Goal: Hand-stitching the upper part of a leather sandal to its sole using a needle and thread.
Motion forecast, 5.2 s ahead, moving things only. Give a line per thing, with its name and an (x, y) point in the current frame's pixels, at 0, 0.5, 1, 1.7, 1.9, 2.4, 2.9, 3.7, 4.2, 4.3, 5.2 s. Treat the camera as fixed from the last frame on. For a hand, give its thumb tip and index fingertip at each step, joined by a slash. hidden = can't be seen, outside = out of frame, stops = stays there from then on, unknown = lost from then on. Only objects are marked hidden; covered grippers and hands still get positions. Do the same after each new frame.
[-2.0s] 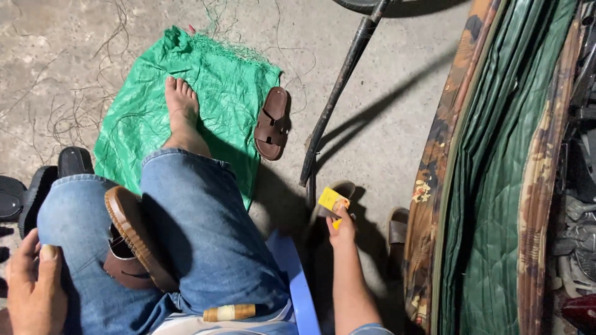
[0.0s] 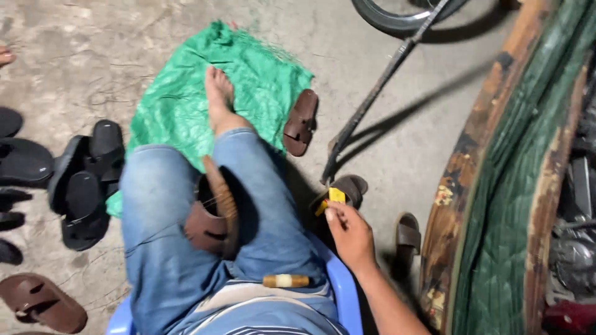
brown leather sandal: (213, 212) (213, 212) (213, 212) (214, 209) (221, 206) (222, 202) (223, 202) (228, 190) (206, 191) (209, 192) (185, 202)
wooden-handled stitching awl: (286, 280) (242, 287) (280, 257) (242, 198) (249, 197) (250, 195) (251, 195) (254, 189) (249, 193) (251, 195) (238, 205)
small yellow box: (333, 198) (290, 226) stops
thin dark stitching thread: hidden hidden hidden hidden (123, 248) (123, 248) (123, 248) (123, 248) (125, 244) (127, 245) (221, 202)
right hand: (327, 216)/(325, 208) (226, 301)/(219, 280) (266, 264)/(255, 245) (252, 207)/(212, 198) (254, 207)/(218, 196) (257, 199)/(219, 191) (256, 201)/(222, 192) (253, 193)/(226, 184) (247, 200)/(216, 187) (249, 201)/(218, 186) (227, 211)/(203, 197)

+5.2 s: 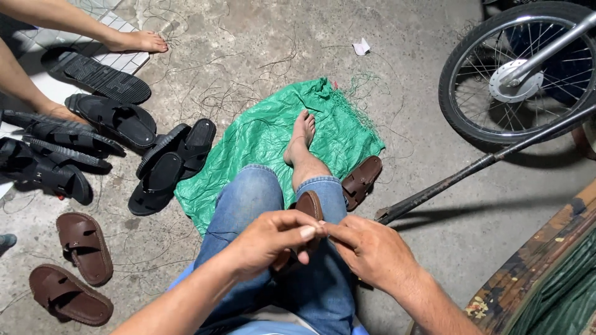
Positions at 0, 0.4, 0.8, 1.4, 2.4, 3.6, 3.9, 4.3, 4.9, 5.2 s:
brown leather sandal: (304, 223) (304, 226) (295, 238) (292, 236) (285, 240) (294, 234) (296, 228) (300, 257) (287, 260) (287, 260)
wooden-handled stitching awl: (343, 240) (339, 241) (372, 242) (348, 233) (586, 189) (348, 224) (334, 232) (336, 276) (339, 277) (340, 278)
thin dark stitching thread: (317, 229) (319, 220) (331, 211) (323, 223) (291, 225) (312, 220) (316, 220) (323, 261) (287, 250) (297, 253)
left hand: (312, 229)/(321, 228) (301, 234)/(321, 214) (293, 222)/(317, 211) (294, 235)/(305, 198) (262, 225)/(269, 233) (297, 222)/(302, 211) (307, 246)/(300, 197) (303, 285)/(306, 239) (128, 209)/(120, 213) (263, 273)/(258, 261)
right hand: (334, 243)/(319, 225) (333, 244)/(321, 224) (348, 249)/(345, 214) (325, 233)/(324, 222) (586, 173)/(594, 178) (323, 217)/(317, 214) (318, 225)/(315, 227) (318, 271)/(319, 271) (406, 236)/(396, 208) (335, 284)/(317, 262)

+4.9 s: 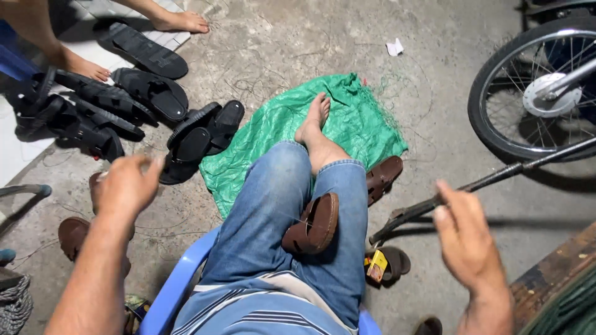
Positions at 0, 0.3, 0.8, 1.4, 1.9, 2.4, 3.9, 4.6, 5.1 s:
brown leather sandal: (312, 226) (312, 226) (318, 216) (321, 212) (322, 211) (324, 213) (319, 220) (313, 225) (321, 222)
wooden-handled stitching awl: (358, 249) (361, 247) (357, 241) (356, 241) (355, 237) (359, 246) (364, 239) (537, 238) (371, 237)
thin dark stitching thread: (307, 223) (314, 226) (246, 207) (254, 211) (250, 205) (340, 234) (339, 236) (321, 231) (333, 224)
left hand: (171, 158)/(161, 164) (289, 231)/(285, 221) (324, 234)/(320, 229) (332, 230)/(330, 227) (328, 230)/(329, 228) (338, 233)/(341, 238) (311, 241)/(323, 203) (298, 235)/(296, 240) (309, 230)/(318, 223)
right hand: (432, 213)/(424, 187) (355, 253)/(340, 230) (360, 251)/(335, 226) (354, 253)/(342, 223) (356, 247)/(341, 222) (358, 255)/(341, 227) (346, 241)/(340, 242) (562, 206)/(553, 190) (348, 236)/(340, 233)

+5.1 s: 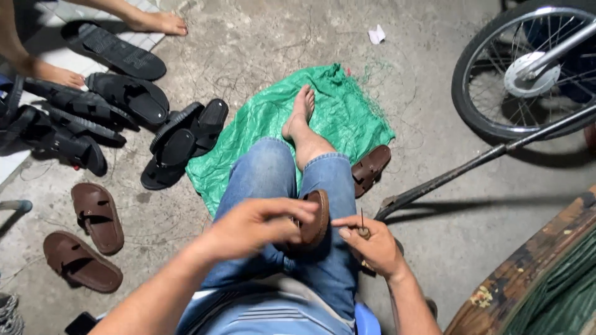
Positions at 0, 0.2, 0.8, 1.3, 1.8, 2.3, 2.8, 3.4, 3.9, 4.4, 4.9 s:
brown leather sandal: (310, 221) (313, 219) (303, 220) (310, 216) (312, 212) (313, 210) (317, 211) (321, 216) (316, 218) (311, 212) (304, 217)
wooden-handled stitching awl: (363, 231) (358, 231) (367, 229) (352, 234) (352, 232) (360, 230) (353, 231) (350, 234) (367, 237) (330, 235) (568, 224)
thin dark stitching thread: (324, 221) (327, 223) (300, 212) (247, 196) (249, 198) (251, 198) (249, 198) (250, 193) (338, 212) (306, 224) (316, 220)
left hand: (298, 231)/(308, 222) (314, 227)/(318, 215) (271, 191)/(271, 184) (316, 232)/(314, 219) (322, 229)/(320, 225) (335, 226)/(337, 222) (323, 231)/(324, 227) (323, 224)/(322, 208) (312, 217)/(339, 207) (306, 232)/(309, 183) (299, 222)/(302, 225)
right hand: (340, 232)/(333, 228) (336, 231)/(330, 230) (364, 232)/(346, 207) (357, 245)/(332, 222) (358, 242)/(333, 219) (366, 235)/(343, 214) (359, 240)/(339, 219) (350, 245)/(337, 220) (346, 241)/(342, 225) (319, 233)/(312, 225) (570, 192)/(568, 194)

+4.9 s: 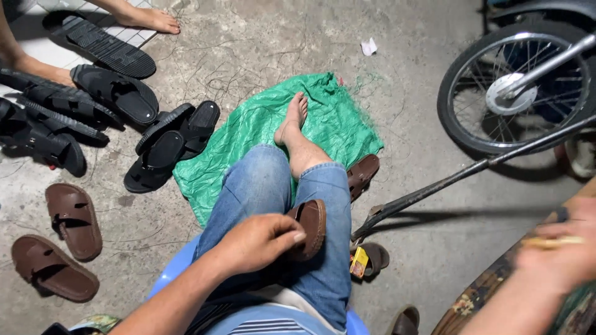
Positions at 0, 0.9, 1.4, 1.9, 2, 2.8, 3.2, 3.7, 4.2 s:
brown leather sandal: (305, 231) (319, 234) (310, 233) (314, 230) (314, 230) (312, 229) (311, 221) (310, 220) (317, 221)
wooden-handled stitching awl: (551, 242) (360, 240) (357, 242) (362, 241) (360, 237) (352, 241) (352, 242) (354, 235) (356, 245)
thin dark stitching thread: (315, 233) (326, 238) (326, 239) (333, 238) (334, 233) (243, 199) (250, 200) (245, 200) (337, 232)
left hand: (301, 235)/(302, 238) (298, 255)/(303, 270) (318, 246)/(315, 229) (324, 249)/(327, 230) (318, 244)/(324, 230) (321, 239)/(314, 234) (332, 235)/(331, 232) (333, 234)/(332, 230) (334, 236)/(339, 237)
right hand: (553, 212)/(551, 215) (339, 238)/(335, 242) (333, 240)/(331, 243) (338, 241)/(340, 246) (345, 239)/(343, 233) (359, 250)/(330, 227) (359, 252)/(341, 225) (356, 244)/(338, 221) (356, 255)/(333, 227)

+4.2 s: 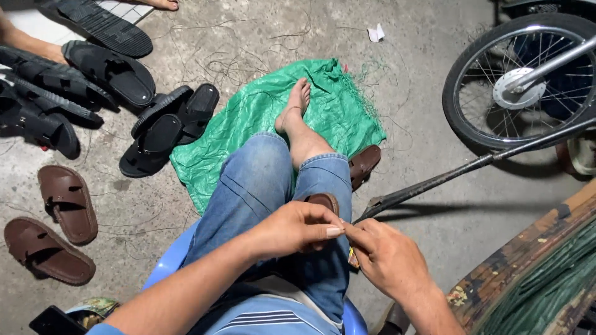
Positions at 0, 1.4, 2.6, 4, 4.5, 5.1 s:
brown leather sandal: (319, 214) (312, 223) (312, 224) (317, 219) (315, 226) (318, 218)
wooden-handled stitching awl: (358, 239) (356, 231) (355, 228) (370, 230) (355, 231) (356, 230)
thin dark stitching thread: (339, 226) (329, 227) (319, 221) (339, 221) (248, 177) (250, 186)
left hand: (336, 230)/(341, 230) (309, 239)/(328, 193) (302, 233)/(307, 217) (331, 239)/(332, 224) (310, 218)/(311, 208) (328, 228)/(326, 224)
right hand: (356, 248)/(334, 220) (341, 230)/(329, 231) (338, 224)/(336, 222) (349, 229)/(343, 219) (356, 238)/(334, 218) (361, 237)/(336, 215)

